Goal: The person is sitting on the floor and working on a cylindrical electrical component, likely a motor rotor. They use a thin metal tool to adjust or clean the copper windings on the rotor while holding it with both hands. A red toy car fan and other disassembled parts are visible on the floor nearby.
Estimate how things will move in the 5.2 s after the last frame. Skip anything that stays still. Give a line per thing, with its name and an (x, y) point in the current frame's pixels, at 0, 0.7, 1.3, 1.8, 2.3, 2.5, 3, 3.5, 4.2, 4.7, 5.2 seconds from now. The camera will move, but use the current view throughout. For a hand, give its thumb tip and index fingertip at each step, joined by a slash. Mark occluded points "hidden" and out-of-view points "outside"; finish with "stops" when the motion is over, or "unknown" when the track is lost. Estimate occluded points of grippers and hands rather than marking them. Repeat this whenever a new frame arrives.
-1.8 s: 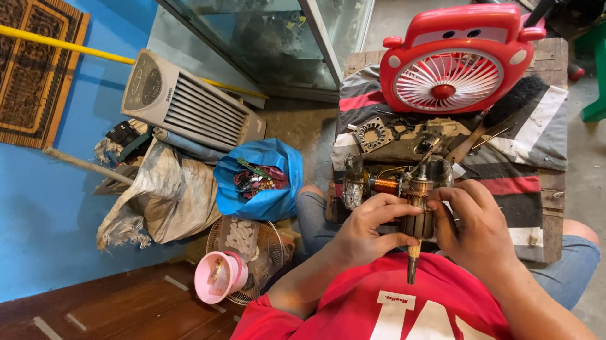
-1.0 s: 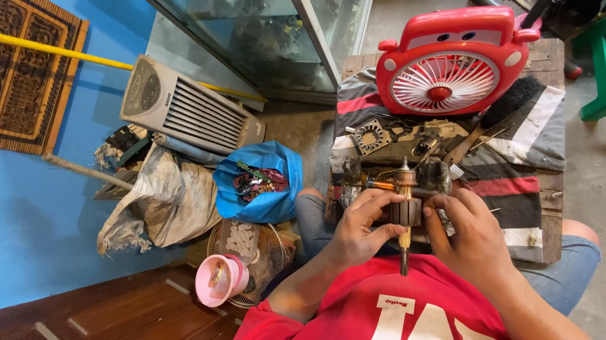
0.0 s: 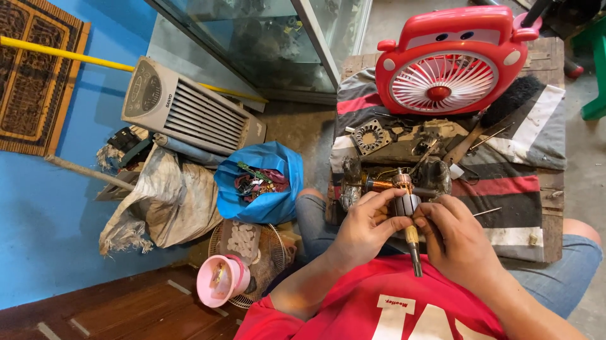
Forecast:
left hand: (408, 220)/(406, 192) (412, 232)/(411, 197) (404, 231)/(408, 207) (399, 218)/(397, 192) (404, 217)/(402, 191) (412, 226)/(411, 196) (412, 236)/(413, 203) (407, 232)/(408, 203) (394, 209)/(388, 185) (394, 205)/(385, 180) (400, 215)/(398, 190)
right hand: (422, 219)/(420, 216) (426, 209)/(423, 211) (429, 206)/(430, 202) (419, 218)/(420, 216) (422, 224)/(419, 223) (427, 218)/(425, 221) (433, 208)/(429, 206) (435, 204)/(433, 201) (420, 223)/(417, 217) (426, 224)/(420, 222) (412, 228)/(408, 225)

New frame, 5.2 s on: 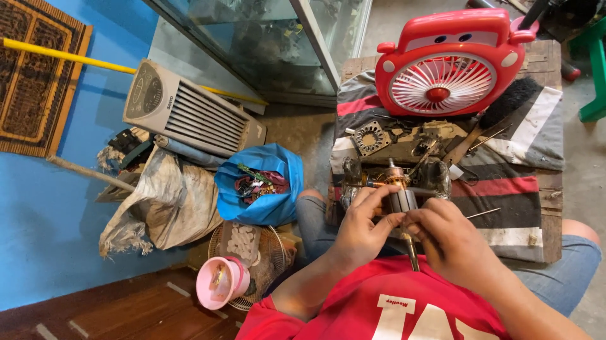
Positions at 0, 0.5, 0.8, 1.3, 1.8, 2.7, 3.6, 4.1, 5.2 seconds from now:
left hand: (401, 214)/(398, 189) (414, 231)/(414, 199) (410, 232)/(412, 203) (405, 224)/(404, 196) (398, 210)/(391, 186) (413, 234)/(412, 203) (393, 213)/(389, 187) (396, 210)/(392, 184) (404, 230)/(408, 203)
right hand: (413, 227)/(409, 224) (429, 205)/(426, 206) (432, 202)/(427, 204) (430, 207)/(430, 201) (417, 223)/(418, 221) (433, 203)/(429, 203) (429, 201)/(427, 194) (417, 219)/(423, 183) (426, 203)/(425, 200)

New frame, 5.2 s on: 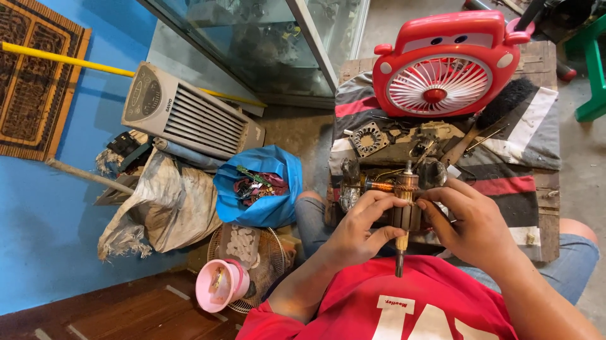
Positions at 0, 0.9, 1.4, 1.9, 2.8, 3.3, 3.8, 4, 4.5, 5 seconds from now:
left hand: (402, 230)/(406, 204) (401, 227)/(404, 201) (400, 213)/(397, 189) (400, 209)/(397, 187) (412, 228)/(412, 198) (412, 236)/(414, 207) (403, 225)/(400, 197) (403, 222)/(400, 194) (402, 210)/(397, 189) (411, 225)/(409, 196)
right hand: (424, 203)/(423, 201) (423, 217)/(421, 213) (425, 223)/(416, 212) (424, 226)/(414, 216) (425, 209)/(422, 204) (429, 203)/(425, 198) (429, 208)/(428, 203) (427, 215)/(423, 207) (422, 225)/(416, 217) (424, 214)/(421, 212)

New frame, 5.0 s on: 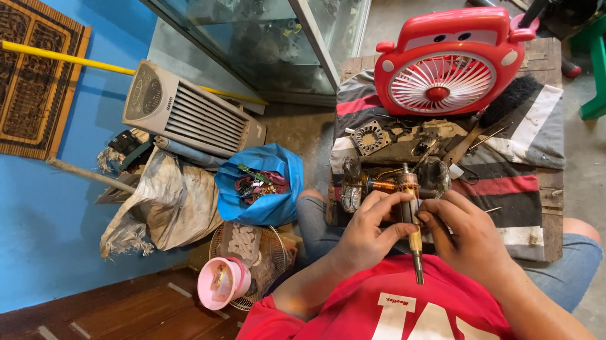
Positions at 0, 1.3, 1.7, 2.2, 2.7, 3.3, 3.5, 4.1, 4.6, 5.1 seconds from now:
left hand: (412, 226)/(411, 196) (402, 227)/(404, 199) (404, 220)/(403, 194) (407, 215)/(404, 190) (411, 230)/(413, 197) (410, 229)/(411, 199) (408, 230)/(409, 201) (405, 224)/(405, 196) (405, 216)/(402, 190) (408, 218)/(409, 190)
right hand: (426, 214)/(423, 212) (432, 209)/(429, 204) (427, 221)/(422, 213) (421, 227)/(415, 217) (427, 219)/(423, 212) (432, 206)/(424, 202) (430, 209)/(424, 205) (432, 211)/(427, 204) (429, 221)/(424, 210) (427, 228)/(418, 219)

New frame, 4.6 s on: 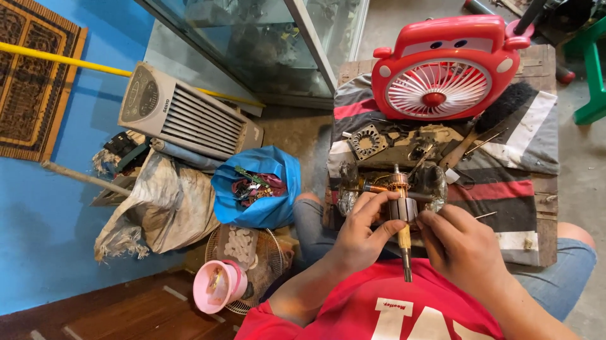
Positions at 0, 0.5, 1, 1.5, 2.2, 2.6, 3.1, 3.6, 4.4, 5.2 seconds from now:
left hand: (401, 222)/(398, 195) (404, 224)/(406, 196) (409, 244)/(412, 212) (402, 231)/(401, 203) (401, 218)/(395, 192) (406, 225)/(404, 196) (412, 231)/(412, 202) (410, 242)/(414, 208) (403, 218)/(400, 194) (397, 206)/(393, 189)
right hand: (425, 227)/(421, 216) (423, 234)/(415, 225) (425, 218)/(419, 211) (426, 221)/(419, 212) (420, 236)/(410, 222) (425, 231)/(419, 221) (429, 227)/(421, 223) (430, 211)/(426, 207) (424, 220)/(423, 213) (412, 229)/(404, 215)

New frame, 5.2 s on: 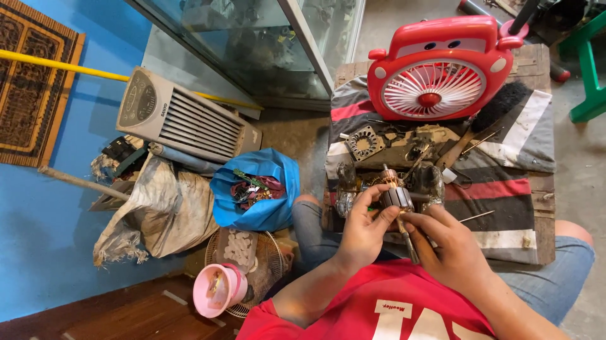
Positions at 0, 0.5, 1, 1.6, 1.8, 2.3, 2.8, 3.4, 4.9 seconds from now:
left hand: (394, 207)/(390, 190) (399, 198)/(390, 182) (398, 198)/(394, 181) (386, 198)/(372, 182) (384, 198)/(372, 182) (379, 212)/(362, 182) (375, 213)/(359, 182) (388, 208)/(367, 187) (404, 223)/(391, 193)
right hand: (409, 229)/(401, 216) (410, 225)/(400, 209) (408, 222)/(398, 204) (399, 230)/(392, 222) (397, 231)/(391, 225) unknown

